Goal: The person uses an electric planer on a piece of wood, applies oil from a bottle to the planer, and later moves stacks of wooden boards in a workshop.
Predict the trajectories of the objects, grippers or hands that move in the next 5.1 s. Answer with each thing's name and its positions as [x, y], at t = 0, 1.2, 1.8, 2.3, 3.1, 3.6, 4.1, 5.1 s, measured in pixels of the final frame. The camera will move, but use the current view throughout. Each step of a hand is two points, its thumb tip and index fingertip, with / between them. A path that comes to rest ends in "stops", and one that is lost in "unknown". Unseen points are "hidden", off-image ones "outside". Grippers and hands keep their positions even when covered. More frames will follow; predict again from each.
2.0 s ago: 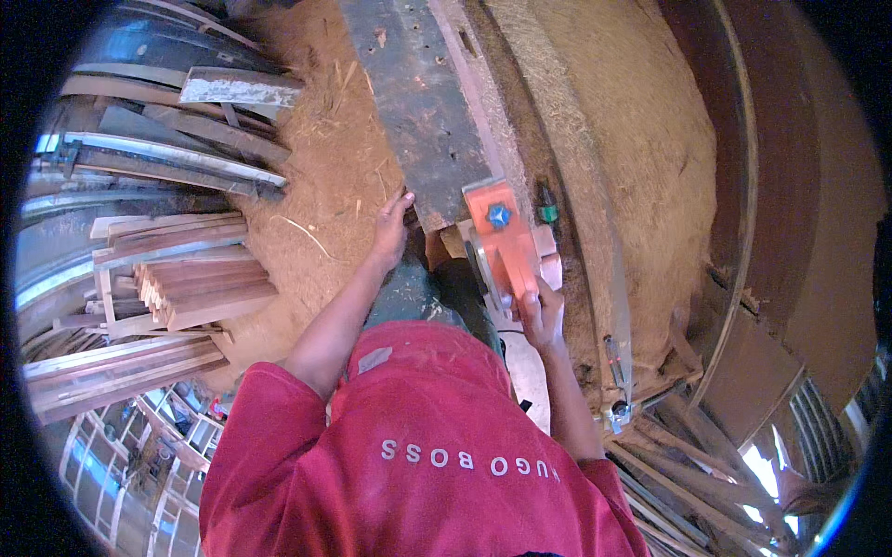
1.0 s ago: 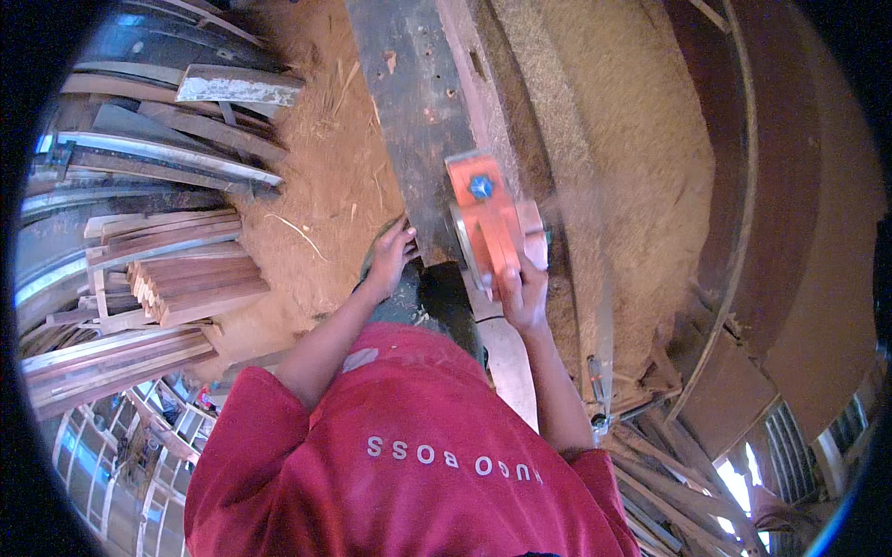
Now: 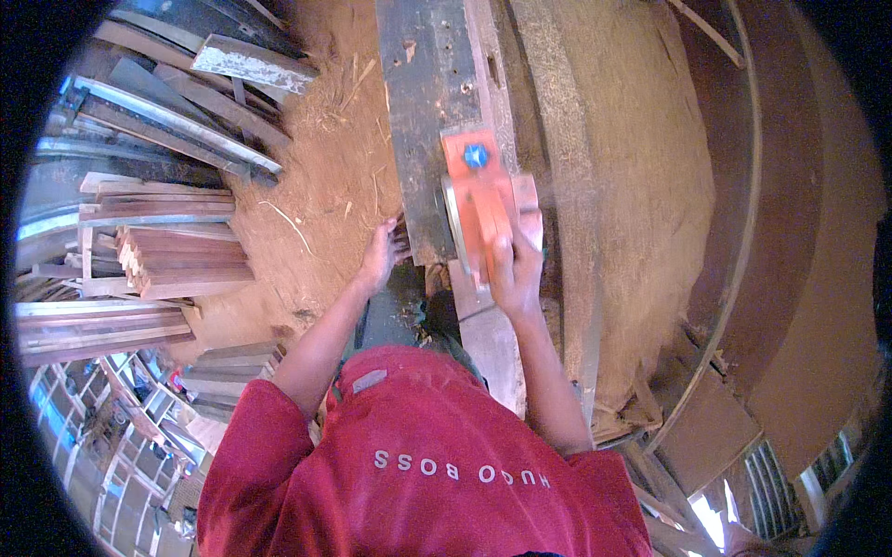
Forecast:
orange electric planer: [484, 206] [443, 86] [454, 278] [421, 99] [398, 92] [434, 295] [393, 110] [460, 254]
left hand: [393, 218]/[403, 213] [379, 210]/[411, 207] [370, 204]/[408, 203] [372, 215]/[412, 214] stops
right hand: [498, 236]/[497, 215] [455, 74]/[459, 61] [463, 329]/[458, 319] [431, 78]/[431, 87] [409, 73]/[417, 62] [439, 347]/[440, 336] [400, 113]/[410, 130] [467, 311]/[460, 306]

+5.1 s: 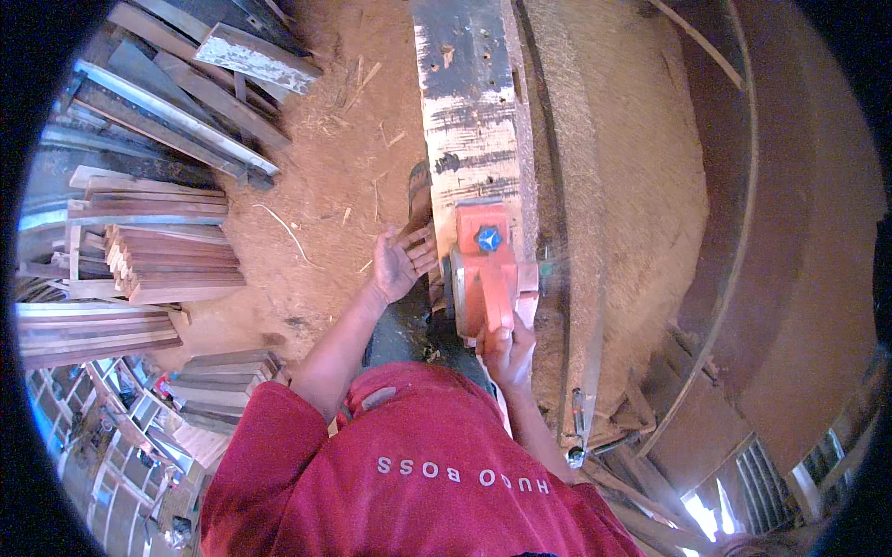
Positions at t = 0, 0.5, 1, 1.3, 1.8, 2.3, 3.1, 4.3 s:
orange electric planer: [489, 270] [487, 207] [485, 153] [484, 114] [490, 80] [530, 83] [513, 454] [504, 450]
left hand: [391, 225]/[428, 231] [394, 229]/[428, 239] [395, 230]/[430, 240] [393, 228]/[429, 240] [394, 228]/[430, 240] [399, 221]/[431, 233] [468, 139]/[466, 145] [427, 252]/[420, 226]
right hand: [500, 328]/[486, 322] [506, 284]/[492, 278] [510, 224]/[492, 233] [507, 172]/[491, 185] [518, 110]/[509, 116] [571, 119]/[551, 153] [485, 469]/[498, 466] [494, 461]/[501, 457]

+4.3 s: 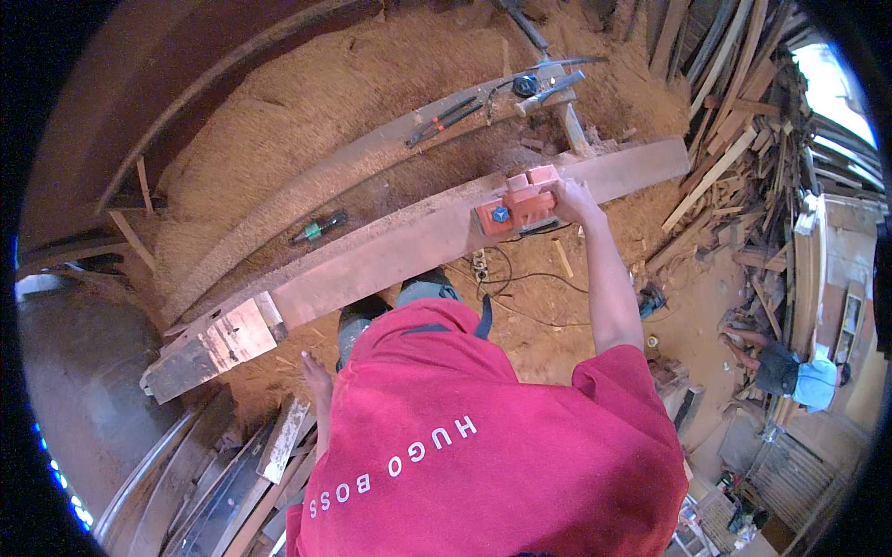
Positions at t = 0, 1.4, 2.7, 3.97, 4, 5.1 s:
steel hatchet with dark handle: [549, 92] [549, 92] [507, 31] [242, 349] [239, 352] [229, 358]
left hand: [301, 353]/[304, 350] [329, 354]/[331, 360] [353, 388]/[357, 393] [258, 428]/[265, 428] [247, 426]/[252, 425] [198, 381]/[179, 376]
right hand: [555, 207]/[550, 196] [391, 245]/[384, 236] [524, 17]/[535, 18] [224, 361]/[233, 361] [221, 362]/[229, 362] [205, 371]/[213, 371]

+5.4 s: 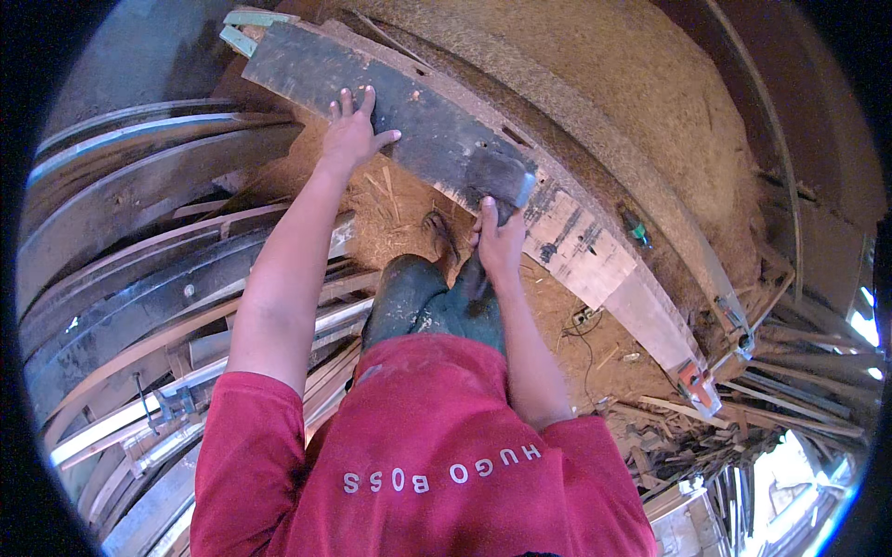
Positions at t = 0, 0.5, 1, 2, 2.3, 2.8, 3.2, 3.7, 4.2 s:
steel hatchet with dark handle: [493, 203] [558, 262] [472, 168] [436, 187] [297, 99] [488, 224] [333, 103] [256, 57] [288, 67]
left hand: [394, 135]/[366, 88] [391, 135]/[367, 87] [363, 128]/[360, 91] [299, 277]/[306, 280] [283, 251]/[294, 251] [290, 247]/[299, 251] [272, 232]/[281, 234] [282, 287]/[292, 290] [298, 301]/[310, 302]
right hand: [481, 200]/[488, 209] [551, 251]/[548, 261] [462, 168]/[480, 175] [429, 176]/[435, 187] [305, 99]/[331, 100] [474, 211]/[476, 224] [323, 107]/[348, 113] [270, 56]/[298, 56] [302, 61]/[325, 60]

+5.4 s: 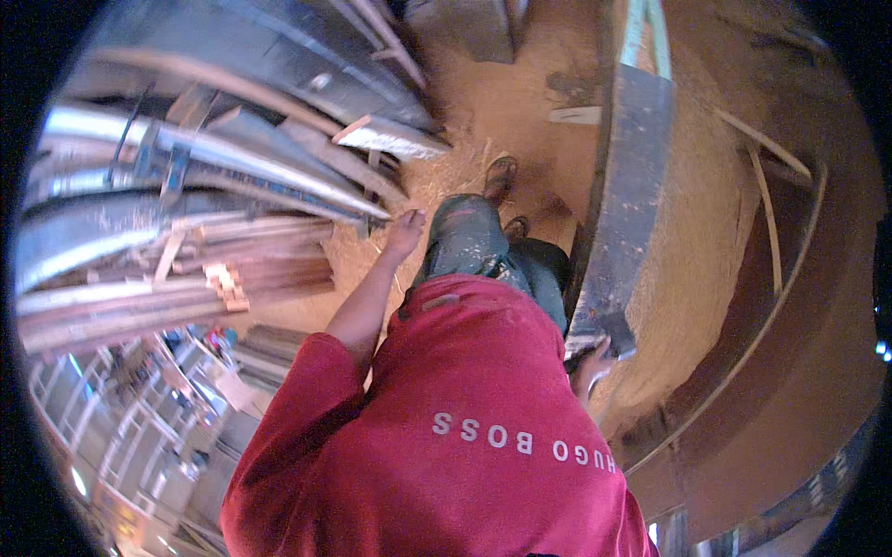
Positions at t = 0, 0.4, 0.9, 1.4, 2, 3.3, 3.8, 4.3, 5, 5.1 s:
steel hatchet with dark handle: [599, 341] [650, 286] [625, 289] [508, 331] [379, 369] [490, 490] [499, 486] [502, 489] hidden hidden
left hand: [419, 211]/[422, 217] [405, 282]/[411, 281] [403, 346]/[404, 340] [398, 360]/[402, 354] [384, 410]/[383, 394] [482, 480]/[487, 476] [489, 475]/[497, 476] [460, 437]/[458, 443] [340, 411]/[342, 407] [334, 401]/[337, 398]
right hand: [610, 332]/[611, 342] [648, 279]/[661, 274] [627, 297]/[641, 275] [600, 375]/[608, 358] [385, 350]/[392, 344] [364, 404]/[364, 397] [383, 418]/[378, 414] [386, 410]/[382, 400] [302, 349]/[303, 339] [293, 349]/[294, 340]

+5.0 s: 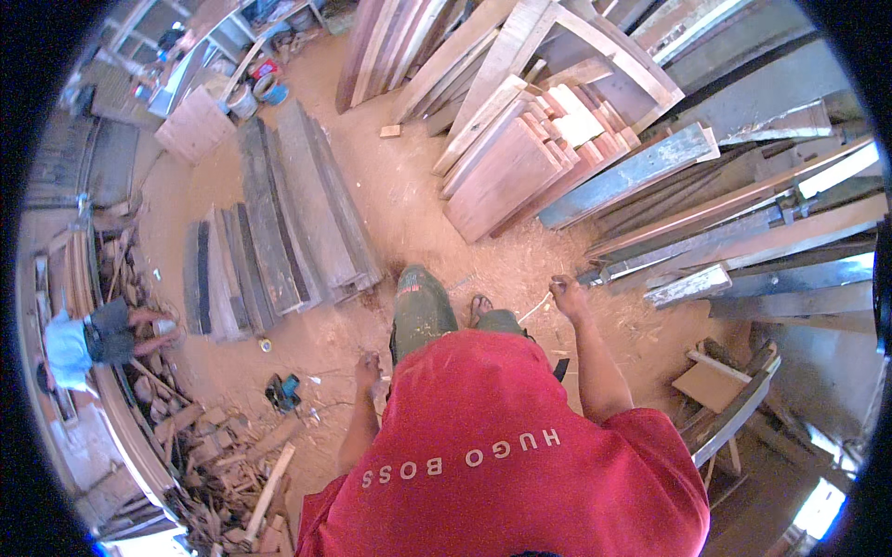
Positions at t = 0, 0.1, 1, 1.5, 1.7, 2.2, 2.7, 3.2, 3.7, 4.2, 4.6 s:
bunch of light wooden boards: [481, 128] [481, 128] [502, 140] [447, 158] [438, 163] [483, 144] [493, 141] [490, 131] [493, 122] [491, 98] [597, 118]
left hand: [375, 355]/[375, 352] [381, 337]/[383, 335] [303, 141]/[302, 150] [363, 98]/[362, 110] [388, 110]/[387, 125] [341, 119]/[338, 130] [337, 151]/[335, 164] [338, 152]/[338, 166] [343, 137]/[344, 150] [512, 82]/[512, 83] [607, 111]/[610, 97]
right hand: [553, 284]/[557, 278] [549, 270]/[553, 265] [524, 83]/[546, 97] [434, 99]/[456, 104] [418, 101]/[437, 109] [474, 90]/[493, 99] [514, 90]/[537, 94] [505, 76]/[527, 87] [486, 85]/[505, 83] [493, 190]/[500, 195] [623, 128]/[634, 126]

